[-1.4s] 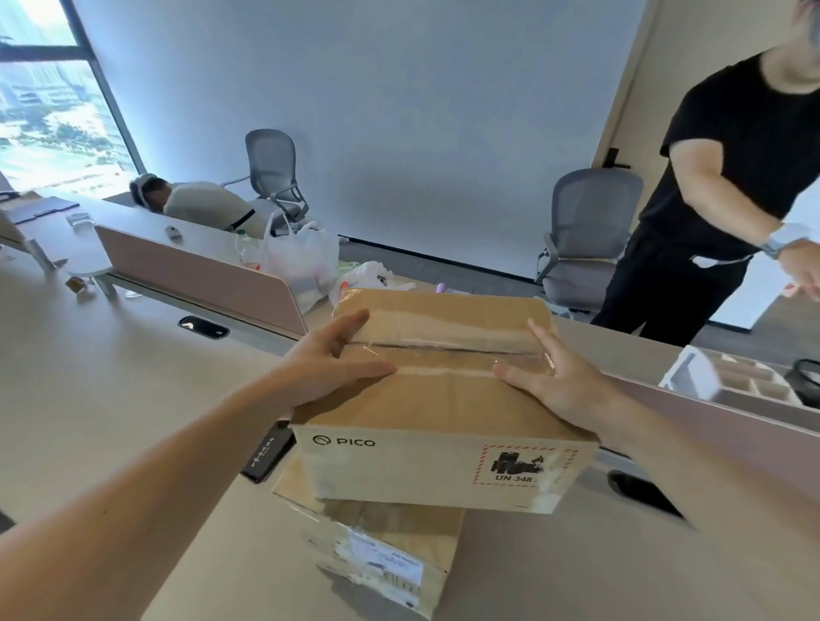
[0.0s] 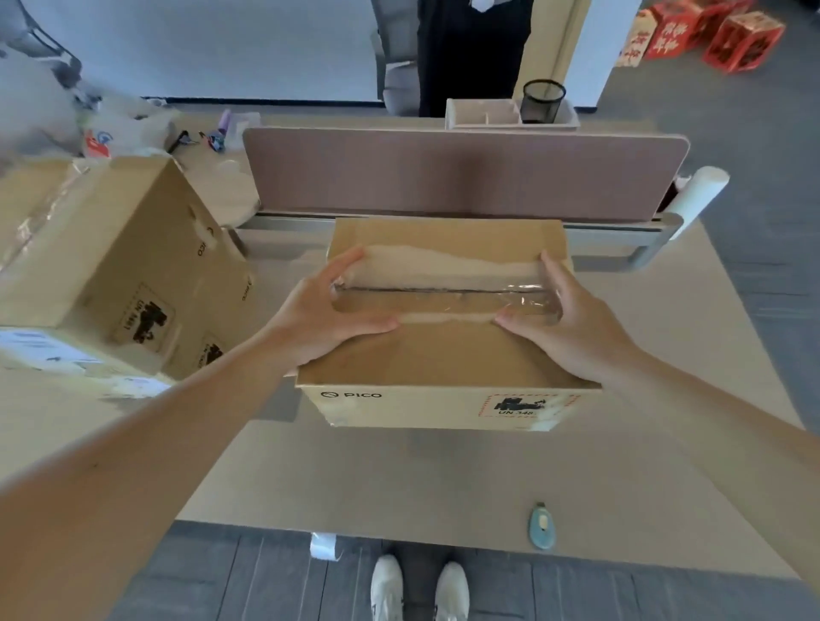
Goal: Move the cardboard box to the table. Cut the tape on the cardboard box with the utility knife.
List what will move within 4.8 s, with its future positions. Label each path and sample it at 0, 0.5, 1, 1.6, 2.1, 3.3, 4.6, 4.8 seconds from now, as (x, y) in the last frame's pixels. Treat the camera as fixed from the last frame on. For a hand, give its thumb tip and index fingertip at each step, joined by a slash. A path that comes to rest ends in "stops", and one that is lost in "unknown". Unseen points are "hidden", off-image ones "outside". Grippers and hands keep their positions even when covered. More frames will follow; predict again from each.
taped brown cardboard box: (446, 320) (431, 381) (427, 373) (428, 374) (432, 372) (442, 376) stops
small blue utility knife: (542, 526) (542, 526) (542, 526) (539, 526) (558, 491) (551, 364) stops
left hand: (399, 321)/(368, 243) (394, 393)/(373, 323) (396, 388)/(370, 321) (447, 395)/(432, 335) (450, 393)/(433, 336) (520, 382)/(532, 338) stops
right hand: (495, 312)/(544, 248) (472, 390)/(515, 336) (471, 378)/(510, 330) (526, 535)/(554, 507) (547, 499)/(558, 502) (542, 370)/(534, 366) stops

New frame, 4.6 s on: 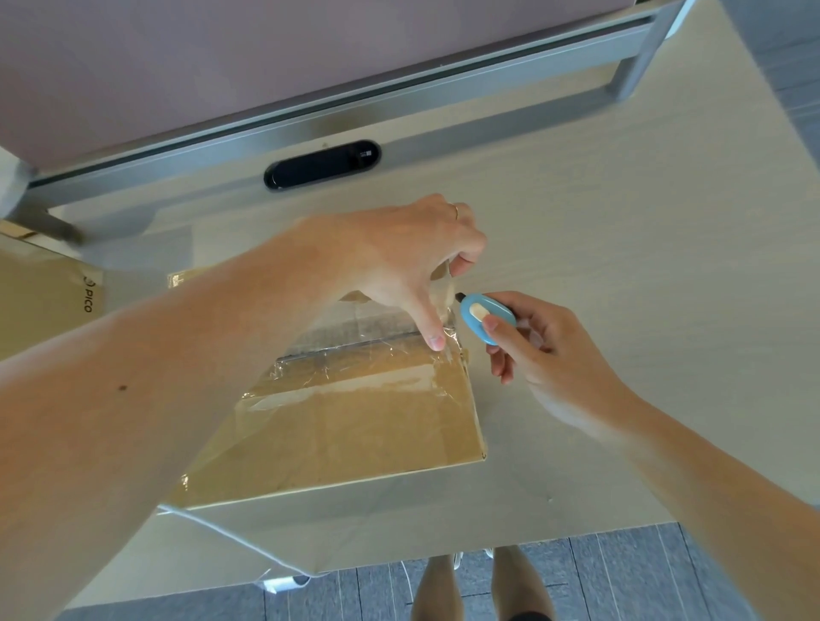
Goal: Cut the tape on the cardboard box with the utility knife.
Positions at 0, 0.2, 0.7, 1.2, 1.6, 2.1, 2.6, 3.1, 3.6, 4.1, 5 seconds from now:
taped brown cardboard box: (331, 382) (330, 380) (329, 380) (330, 378) (329, 379) (327, 378) (318, 367) (275, 399) (275, 381) stops
small blue utility knife: (486, 318) (491, 322) (490, 327) (486, 330) (497, 358) (502, 368) (534, 338) (98, 322) (4, 416) (16, 418) (9, 410)
left hand: (449, 354)/(454, 276) (449, 354)/(454, 275) (451, 355)/(455, 276) (451, 354)/(455, 275) (450, 355)/(455, 274) (448, 355)/(455, 275) (455, 294)/(444, 233) (212, 274)/(241, 309) (121, 380)/(127, 393) (159, 374)/(161, 398) (149, 368)/(146, 392)
right hand: (484, 314)/(465, 312) (486, 319)/(469, 320) (482, 324)/(467, 324) (478, 329)/(464, 333) (483, 351)/(470, 363) (490, 359)/(479, 377) (523, 323)/(511, 336) (207, 302)/(233, 291) (172, 345)/(152, 340) (142, 328)/(171, 334) (128, 326)/(182, 331)

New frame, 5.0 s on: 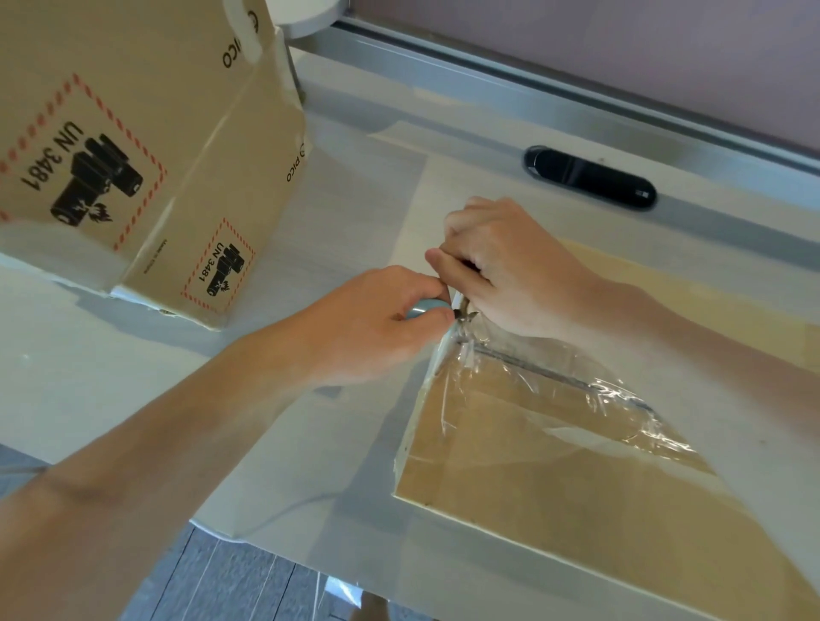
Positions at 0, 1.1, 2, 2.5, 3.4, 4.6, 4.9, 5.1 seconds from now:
taped brown cardboard box: (615, 429) (618, 431) (617, 433) (615, 435) (649, 442) (636, 434) (658, 441) (653, 438)
small blue utility knife: (429, 310) (429, 341) (421, 348) (421, 352) (389, 337) (815, 464) hidden hidden
left hand: (447, 311)/(413, 331) (447, 331)/(417, 366) (438, 336)/(417, 375) (438, 343)/(414, 380) (420, 333)/(399, 367) outside/(807, 439) outside (819, 458)/outside
right hand: (430, 246)/(474, 285) (433, 240)/(486, 275) (434, 238)/(487, 275) (436, 238)/(486, 277) (632, 290)/(641, 262) outside outside outside

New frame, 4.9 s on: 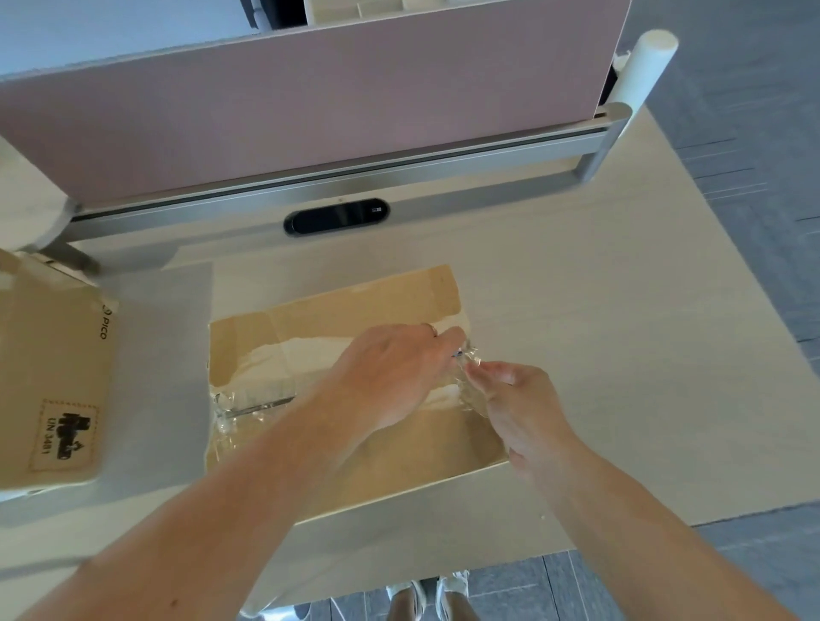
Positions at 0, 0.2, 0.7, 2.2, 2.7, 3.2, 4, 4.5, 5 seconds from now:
small blue utility knife: hidden hidden hidden hidden hidden hidden (219, 423) (193, 418) (165, 413)
left hand: (445, 354)/(445, 347) (446, 351)/(452, 342) (452, 345)/(461, 338) (330, 378)/(329, 375) (230, 414)/(237, 410) (224, 413)/(242, 400) (224, 413)/(229, 405) (222, 414)/(230, 409) (184, 407)/(168, 419)
right hand: (462, 354)/(452, 372) (464, 361)/(454, 381) (472, 361)/(464, 374) (468, 353)/(473, 358) (471, 356)/(476, 359) (458, 355)/(476, 334) (241, 447)/(285, 397) (236, 442)/(290, 432) (238, 433)/(284, 418)

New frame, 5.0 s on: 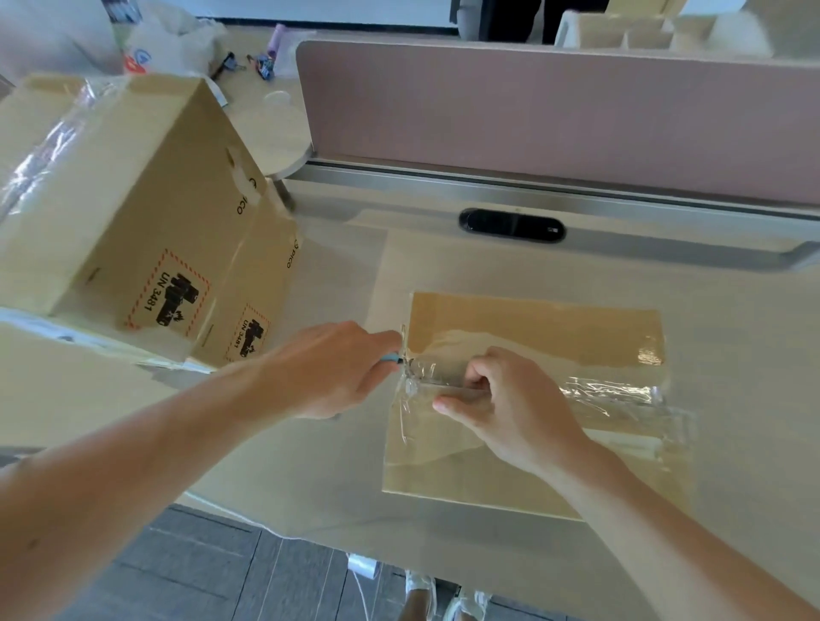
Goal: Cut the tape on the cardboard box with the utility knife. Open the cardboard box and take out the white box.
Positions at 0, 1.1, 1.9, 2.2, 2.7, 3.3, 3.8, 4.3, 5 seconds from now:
taped brown cardboard box: (538, 403) (543, 407) (554, 414) (554, 414) (531, 399) (559, 407) (541, 445) (541, 468) (534, 442)
small blue utility knife: (389, 360) (425, 327) (582, 362) (743, 418) (680, 525) stops
left hand: (393, 359)/(380, 364) (429, 323)/(435, 338) (588, 353)/(572, 347) (647, 374)/(649, 384) (454, 360)/(435, 332) (473, 391)/(458, 410) (463, 514)/(459, 480) (501, 451)/(504, 394) (480, 430)/(517, 405)
right hand: (433, 400)/(476, 402) (637, 421)/(672, 434) (582, 389)/(586, 366) (732, 435)/(729, 431) (676, 535)/(683, 541) (718, 456)/(713, 468) (597, 545)/(618, 523) (599, 494)/(598, 425) (573, 446)/(569, 405)

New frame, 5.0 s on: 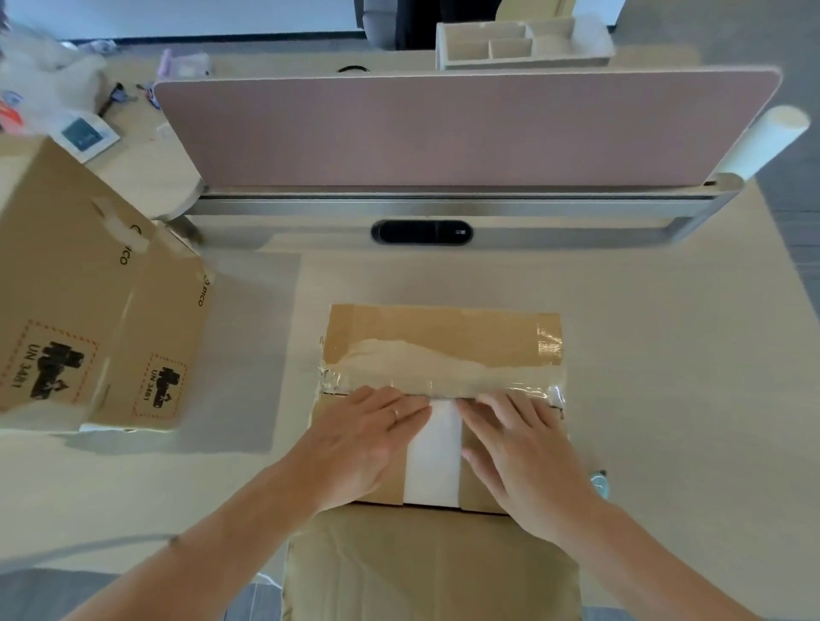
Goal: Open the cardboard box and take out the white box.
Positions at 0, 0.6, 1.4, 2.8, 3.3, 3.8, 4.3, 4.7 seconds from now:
taped brown cardboard box: (438, 448) (437, 434) (440, 418) stops
white box with small label: (436, 442) (436, 442) (436, 442) (436, 442) (436, 442) (443, 417) (439, 415) (434, 407)
left hand: (389, 445)/(420, 416) (406, 432)/(380, 379) (405, 344)/(402, 282) (295, 399)/(304, 358) (305, 382)/(305, 412) (367, 406)/(344, 386) (365, 384)/(346, 399) (365, 374)/(344, 384)
right hand: (471, 447)/(469, 407) (467, 443)/(482, 388) (510, 344)/(524, 289) (584, 425)/(581, 375) (551, 415)/(554, 384) (511, 433)/(545, 396) (510, 399)/(535, 427) (521, 384)/(540, 412)

